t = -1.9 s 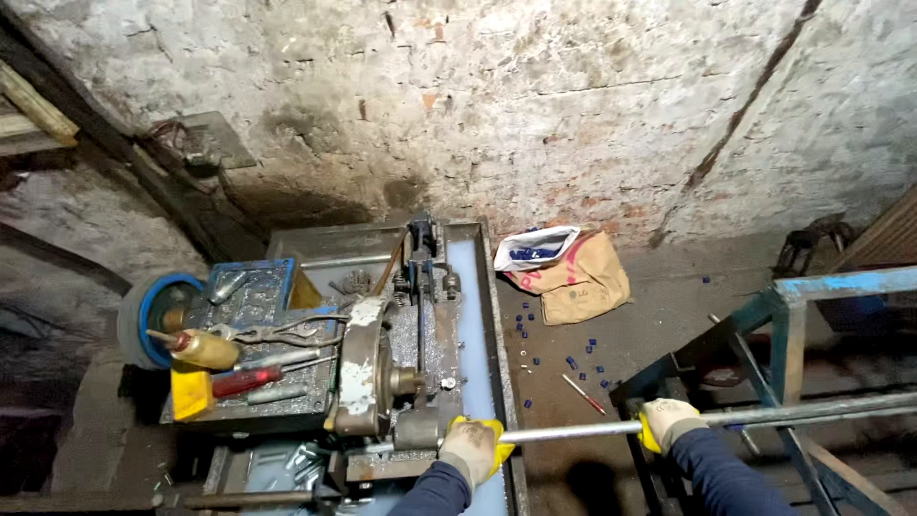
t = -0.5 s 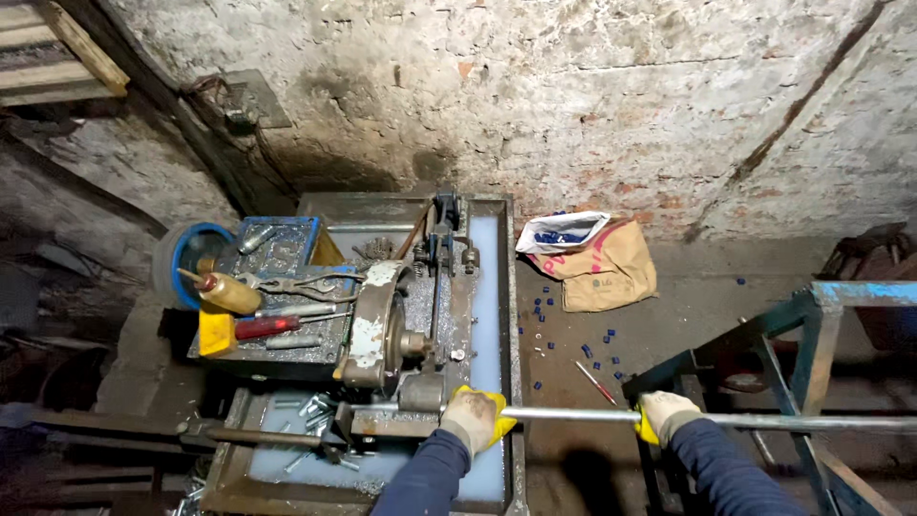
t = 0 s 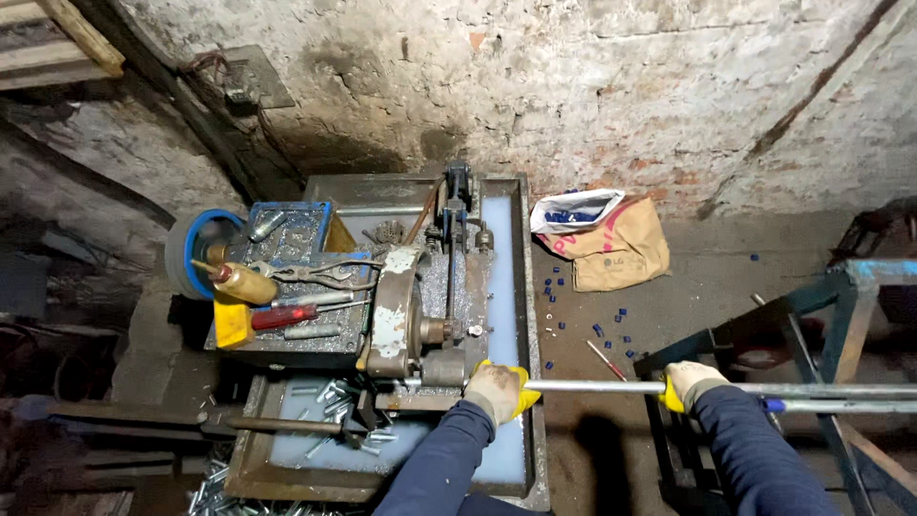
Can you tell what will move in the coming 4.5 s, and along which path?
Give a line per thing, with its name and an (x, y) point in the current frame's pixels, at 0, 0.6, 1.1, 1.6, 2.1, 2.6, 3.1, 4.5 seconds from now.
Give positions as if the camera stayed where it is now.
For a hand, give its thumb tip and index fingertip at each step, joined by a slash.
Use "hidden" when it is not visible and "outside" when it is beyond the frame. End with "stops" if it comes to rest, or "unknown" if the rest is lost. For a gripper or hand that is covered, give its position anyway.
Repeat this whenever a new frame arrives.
right hand: (658, 399)/(670, 385) (712, 418)/(715, 403) (678, 410)/(686, 396) (688, 404)/(695, 401) (670, 398)/(688, 385) (677, 413)/(686, 402) (687, 404)/(691, 391) (688, 406)/(688, 391)

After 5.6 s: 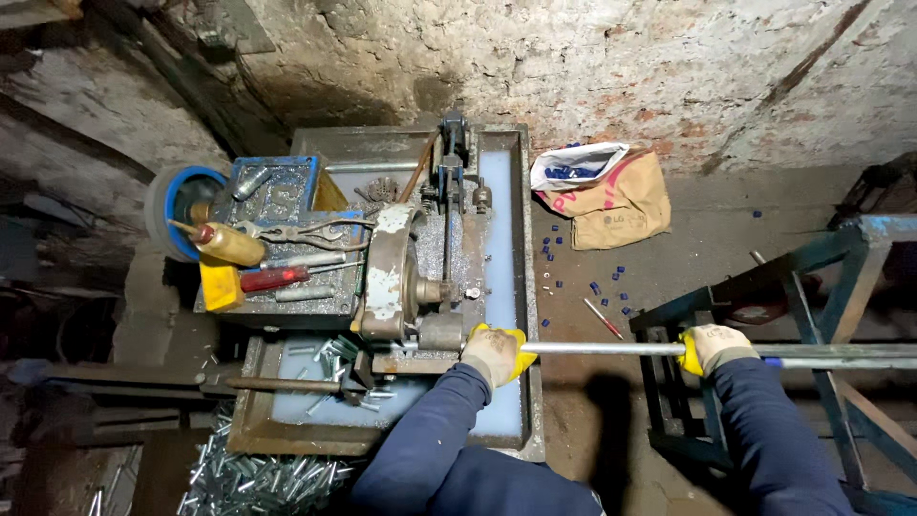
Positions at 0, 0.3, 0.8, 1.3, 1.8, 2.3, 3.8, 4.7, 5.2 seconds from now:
right hand: (684, 359)/(688, 349) (665, 359)/(682, 338) (676, 365)/(681, 362) (680, 364)/(689, 351) (681, 355)/(685, 341) (681, 368)/(688, 356) (664, 361)/(676, 350) (686, 357)/(689, 343) (705, 353)/(703, 336)

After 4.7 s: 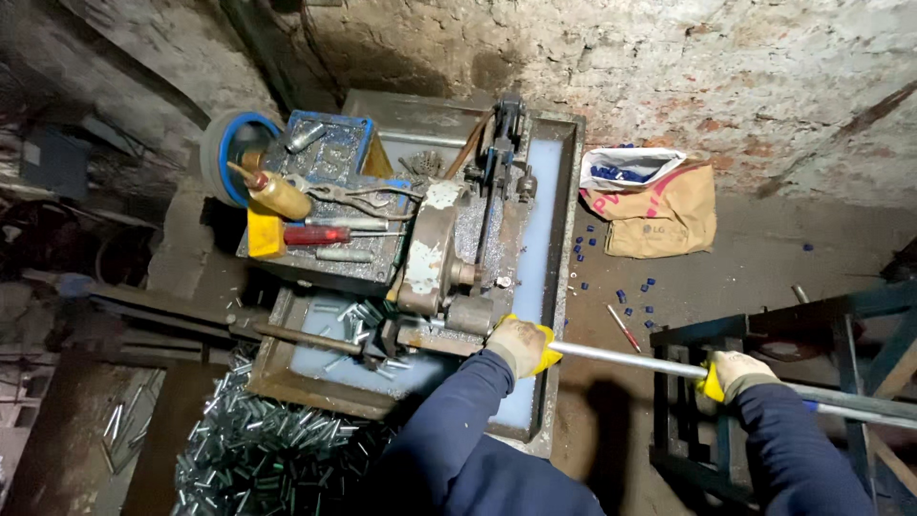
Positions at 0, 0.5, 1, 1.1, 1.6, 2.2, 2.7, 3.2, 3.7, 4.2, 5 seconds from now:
right hand: (711, 384)/(716, 371) (732, 384)/(733, 367) (710, 399)/(720, 388) (708, 398)/(722, 385) (705, 369)/(720, 384) (702, 379)/(714, 384) (705, 387)/(720, 382) (703, 382)/(712, 369) (690, 371)/(709, 383) (702, 386)/(709, 380) (749, 389)/(752, 377)

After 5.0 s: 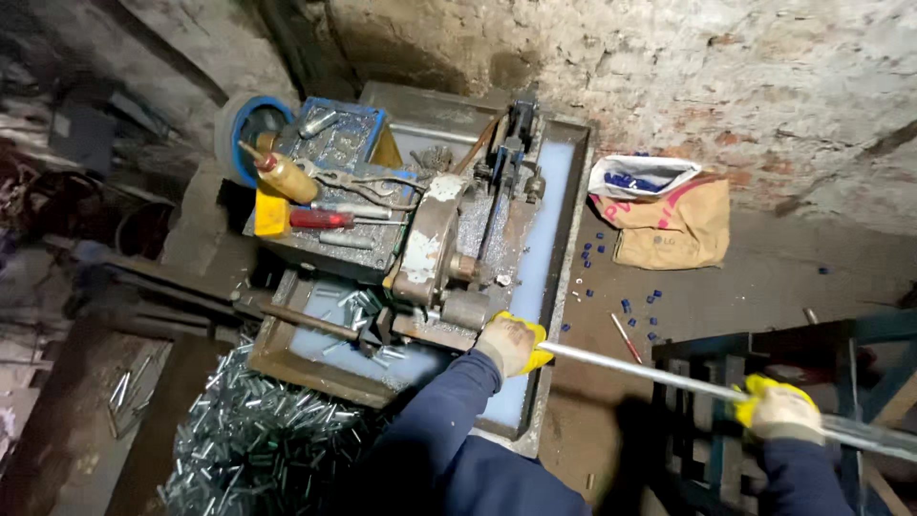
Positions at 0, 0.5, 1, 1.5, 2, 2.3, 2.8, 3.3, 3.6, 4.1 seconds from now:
right hand: (744, 407)/(748, 396) (697, 410)/(710, 396) (703, 406)/(722, 399) (694, 378)/(711, 382) (692, 416)/(706, 402) (698, 408)/(716, 393) (697, 392)/(707, 386) (734, 407)/(742, 399) (702, 406)/(713, 397) (704, 401)/(718, 396)

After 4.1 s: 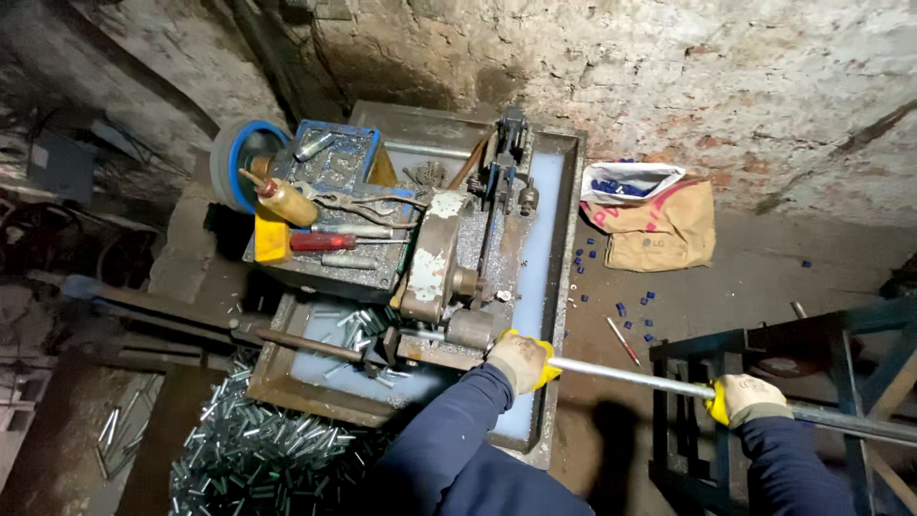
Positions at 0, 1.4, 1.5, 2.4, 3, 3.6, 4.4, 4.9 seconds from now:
right hand: (709, 402)/(721, 396) (704, 404)/(717, 393) (702, 401)/(717, 394) (738, 399)/(745, 394) (702, 402)/(713, 395) (704, 400)/(712, 393) (686, 403)/(704, 393) (703, 408)/(705, 394)

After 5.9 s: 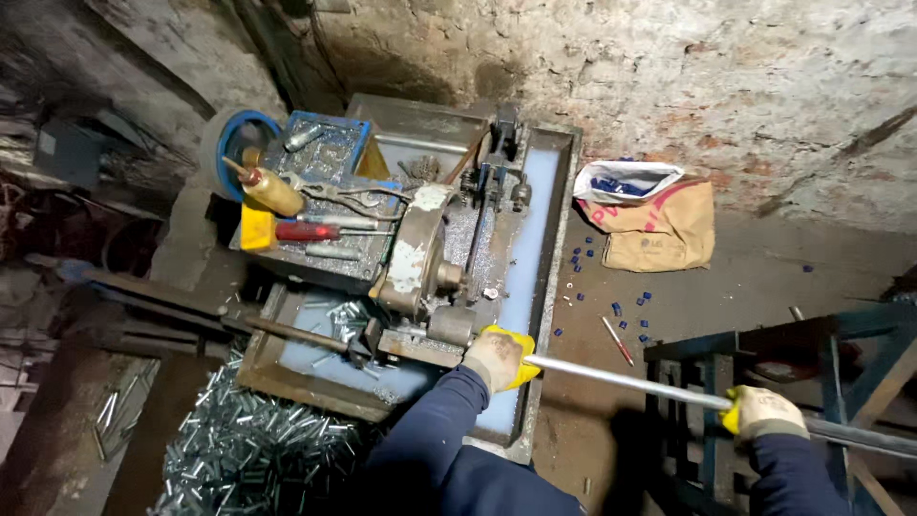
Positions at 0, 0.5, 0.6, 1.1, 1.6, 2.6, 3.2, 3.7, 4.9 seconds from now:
long silver metal pipe: (653, 388) (662, 387) (675, 391) (670, 385) (674, 387) (672, 379) (665, 386) stops
right hand: (723, 421)/(732, 404) (694, 404)/(698, 400) (696, 408)/(698, 401) (691, 393)/(698, 392) (670, 399)/(689, 384) (696, 401)/(705, 381) (727, 408)/(733, 397) (692, 404)/(698, 400) (672, 402)/(693, 391)

